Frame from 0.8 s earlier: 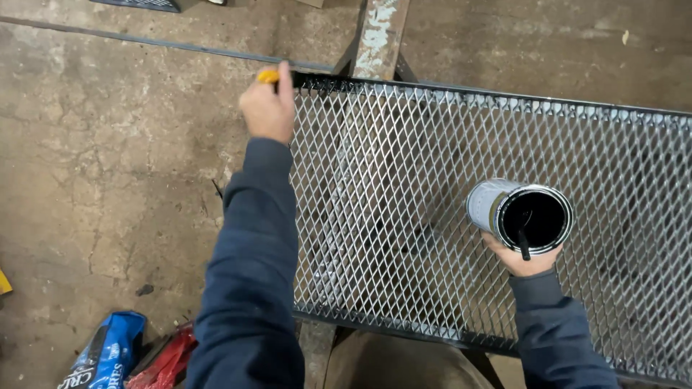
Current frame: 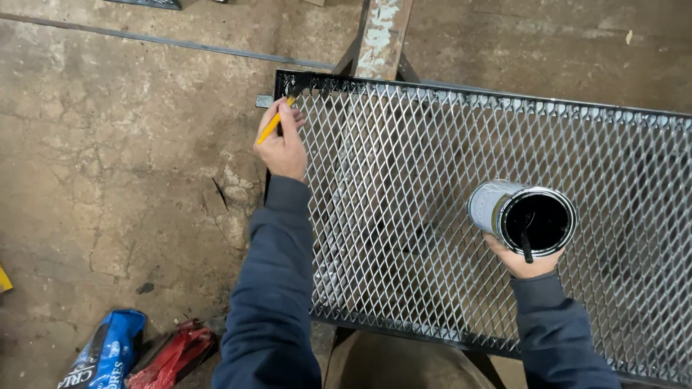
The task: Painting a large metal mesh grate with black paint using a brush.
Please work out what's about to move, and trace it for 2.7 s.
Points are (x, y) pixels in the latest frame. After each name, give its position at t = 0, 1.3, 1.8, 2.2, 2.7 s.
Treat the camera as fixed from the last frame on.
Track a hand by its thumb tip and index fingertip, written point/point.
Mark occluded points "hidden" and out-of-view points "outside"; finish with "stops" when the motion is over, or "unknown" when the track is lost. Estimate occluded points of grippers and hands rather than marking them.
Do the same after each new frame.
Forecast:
yellow-handled paintbrush: (281, 113) (330, 109) (279, 107) (289, 95) (288, 99)
left hand: (284, 106)/(286, 96) (322, 115)/(321, 96) (284, 100)/(283, 92) (302, 92)/(299, 85) (296, 91)/(292, 81)

